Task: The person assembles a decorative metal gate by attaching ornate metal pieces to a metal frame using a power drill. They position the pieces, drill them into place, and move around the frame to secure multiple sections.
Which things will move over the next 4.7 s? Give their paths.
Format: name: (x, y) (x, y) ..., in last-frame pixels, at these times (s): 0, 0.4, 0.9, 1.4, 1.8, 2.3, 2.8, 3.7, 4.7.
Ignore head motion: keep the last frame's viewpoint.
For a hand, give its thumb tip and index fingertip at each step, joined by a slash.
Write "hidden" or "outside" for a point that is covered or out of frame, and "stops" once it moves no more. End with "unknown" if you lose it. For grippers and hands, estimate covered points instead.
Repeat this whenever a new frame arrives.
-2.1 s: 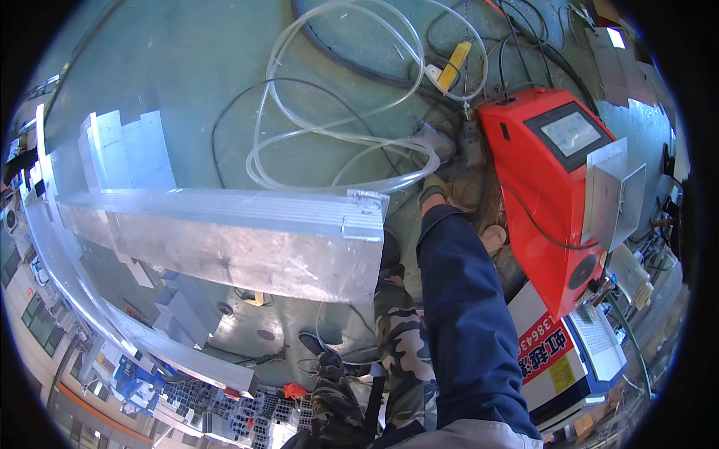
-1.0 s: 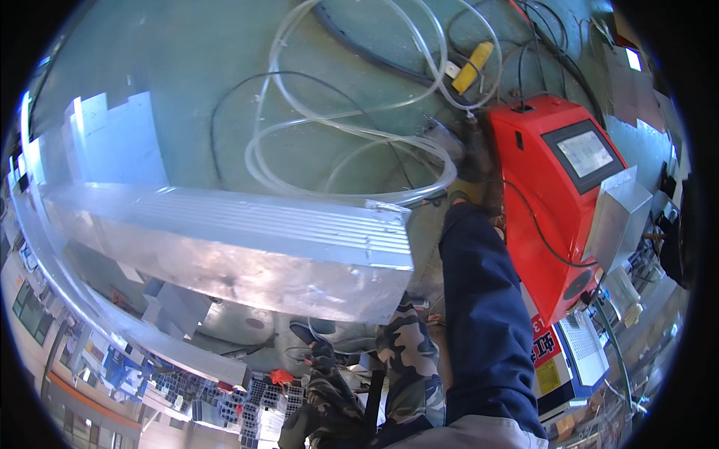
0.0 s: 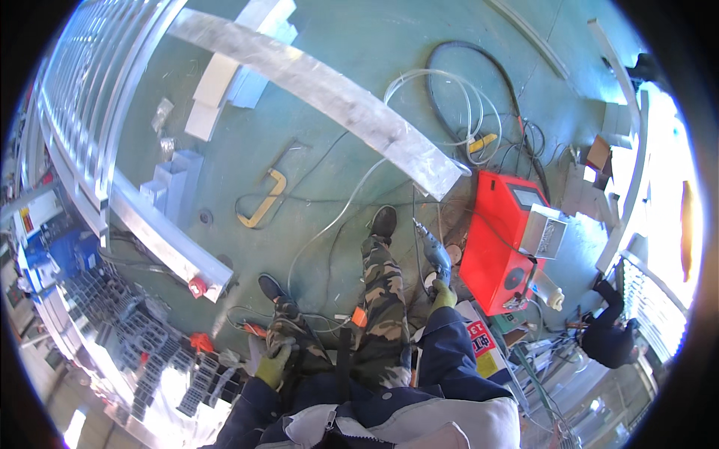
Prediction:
gray corded power drill: (436, 254) (513, 242) (528, 129) (578, 19) hidden hidden outside (181, 427) (164, 403)
left hand: (287, 349)/(291, 343) (255, 348)/(260, 343) (263, 335)/(267, 332) (282, 331)/(287, 325) (272, 332)/(279, 323) unknown
right hand: (434, 282)/(438, 279) (514, 263)/(523, 257) (537, 150)/(544, 126) (597, 53)/(612, 36) unknown

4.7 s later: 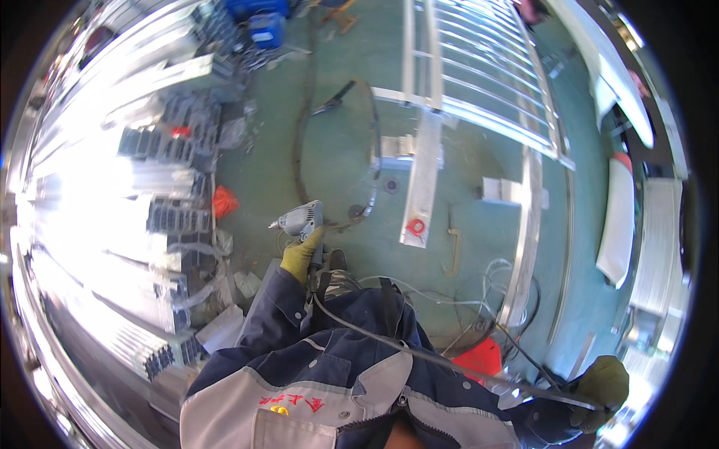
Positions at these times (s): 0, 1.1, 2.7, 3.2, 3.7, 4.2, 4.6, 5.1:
gray corded power drill: (301, 219) (252, 148) (348, 35) (331, 38) (339, 19) (379, 11) (407, 27) (423, 37)
short flat aluminum strip: hidden (295, 50) (295, 50) (291, 58) (288, 37) outside outside (415, 7)
left hand: (318, 230)/(319, 239) (261, 147)/(268, 163) (300, 38)/(298, 46) (300, 59)/(300, 65) (290, 38)/(288, 42) outside outside/(378, 1) (397, 5)/(392, 9)
right hand: (578, 349)/(569, 351) (465, 13)/(449, 20) (353, 30)/(346, 39) (341, 38)/(333, 48) (341, 13)/(336, 23) (374, 5)/(372, 16) (399, 18)/(397, 29) (417, 28)/(414, 39)

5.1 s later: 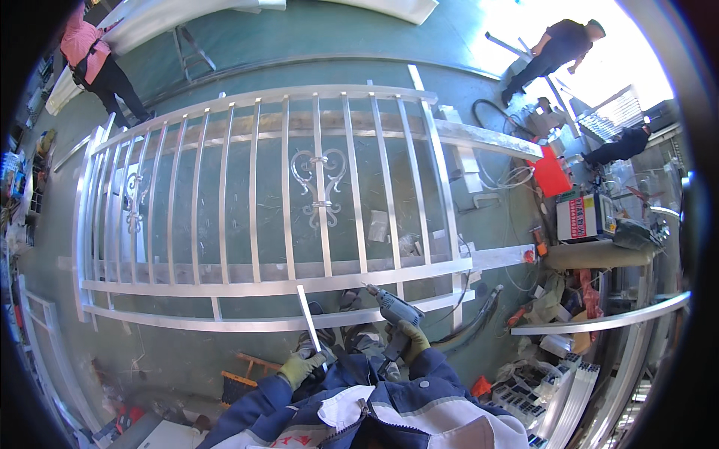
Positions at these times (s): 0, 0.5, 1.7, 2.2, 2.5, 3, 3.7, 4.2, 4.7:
gray corded power drill: (398, 310) (394, 279) (394, 268) (394, 264) (395, 262) (395, 260) (379, 159) (340, 135) (337, 136)
short flat aluminum strip: (311, 328) (312, 194) (317, 118) stops
silver heart-shaped scroll ornament: (320, 185) (320, 185) (320, 185) (323, 182) (323, 180) (323, 169) (327, 178) stops
left hand: (325, 355)/(326, 355) (320, 215)/(308, 222) (323, 130)/(309, 138) (319, 172)/(306, 154) (321, 167)/(308, 150) (319, 155)/(309, 140) (323, 215)/(306, 213) (330, 205)/(316, 208) (332, 206)/(319, 209)
right hand: (403, 325)/(396, 317) (403, 289)/(391, 288) (403, 273)/(395, 282) (403, 268)/(395, 279) (403, 267)/(395, 278) (402, 263)/(396, 274) (390, 165)/(384, 169) (340, 139)/(346, 135) (335, 143)/(341, 134)

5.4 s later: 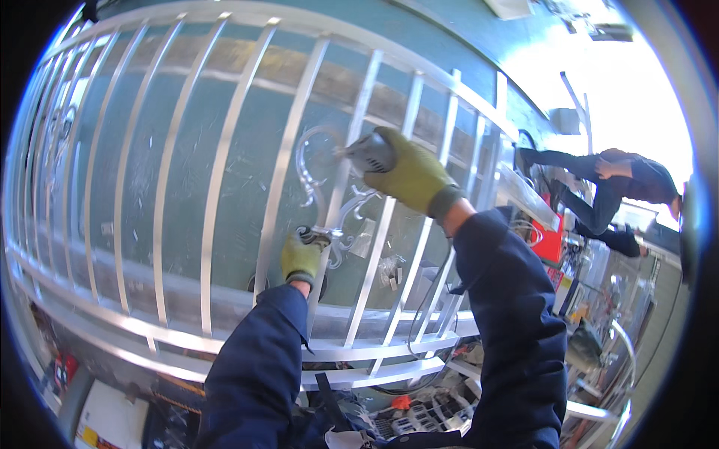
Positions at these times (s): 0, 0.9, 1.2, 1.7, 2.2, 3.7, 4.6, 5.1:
gray corded power drill: (371, 154) (378, 150) (378, 153) (377, 149) (371, 157) (375, 251) (353, 257) (388, 271)
left hand: (323, 238)/(304, 233) (325, 235)/(307, 231) (328, 235)/(309, 231) (323, 236)/(308, 233) (319, 238)/(304, 233) (320, 231)/(308, 227) (316, 232)/(307, 233) (309, 231)/(297, 231)
right hand: (370, 176)/(379, 135) (378, 167)/(384, 128) (381, 174)/(385, 131) (379, 169)/(386, 131) (376, 175)/(378, 139) (375, 273)/(387, 226) (364, 279)/(357, 233) (391, 300)/(405, 243)

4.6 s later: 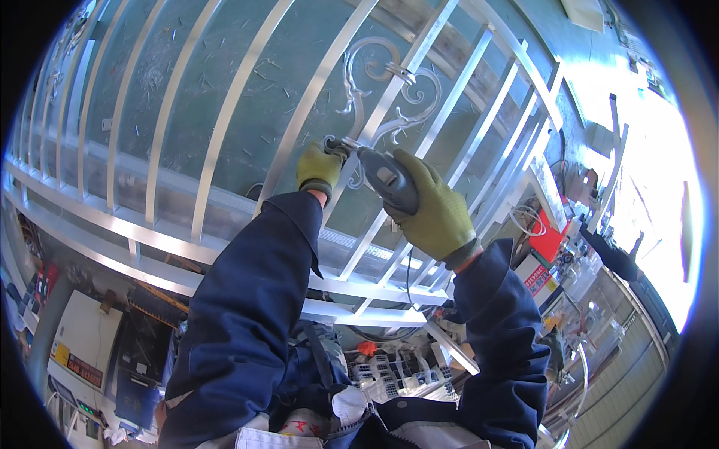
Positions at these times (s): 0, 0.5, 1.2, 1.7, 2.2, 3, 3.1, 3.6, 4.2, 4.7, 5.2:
gray corded power drill: (388, 180) (426, 205) (435, 264) (413, 281) (370, 304) (58, 374) (38, 357) hidden hidden (73, 176) (82, 155)
short flat aluminum strip: (431, 30) (431, 30) (430, 23) (396, 41) (237, 291) (84, 326) (76, 317) (30, 235) hidden hidden hidden
left hand: (341, 147)/(329, 146) (333, 145)/(318, 142) (420, 56)/(397, 40) (376, 80)/(357, 70) (258, 320)/(251, 311) (109, 329)/(108, 318) (99, 320)/(99, 310) (52, 265)/(55, 261) unknown
right hand: (393, 207)/(399, 155) (421, 237)/(451, 180) (427, 289)/(445, 258) (414, 304)/(418, 283) (402, 328)/(370, 309) (87, 409)/(72, 384) (61, 388)/(51, 364) unknown

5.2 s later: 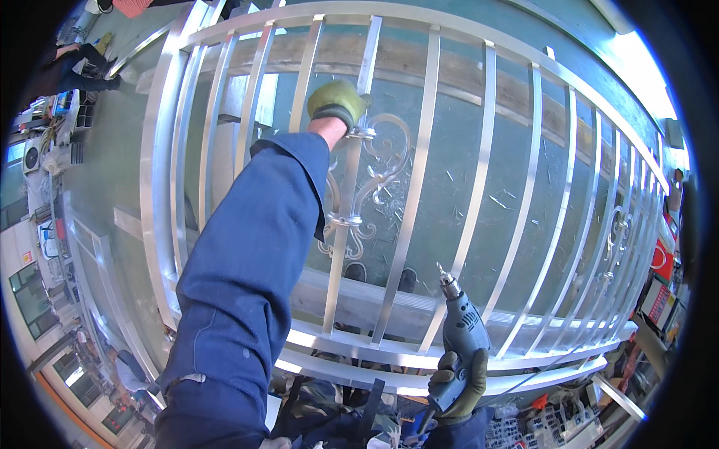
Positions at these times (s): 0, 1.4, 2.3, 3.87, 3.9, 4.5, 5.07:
gray corded power drill: (464, 327) (461, 304) (382, 125) (368, 116) (368, 116) (370, 117) (376, 232)
short flat aluminum strip: (367, 67) (366, 84) stops
left hand: (374, 101)/(349, 99) (357, 131)/(344, 105) (357, 222)/(347, 203) (351, 218)/(350, 202) (351, 218)/(350, 202) (351, 213)/(345, 199) (347, 215)/(340, 196)
right hand: (484, 354)/(461, 340) (487, 327)/(460, 314) (376, 145)/(402, 114) (368, 136)/(376, 89) (368, 136)/(376, 87) (366, 146)/(380, 92) (376, 263)/(390, 203)

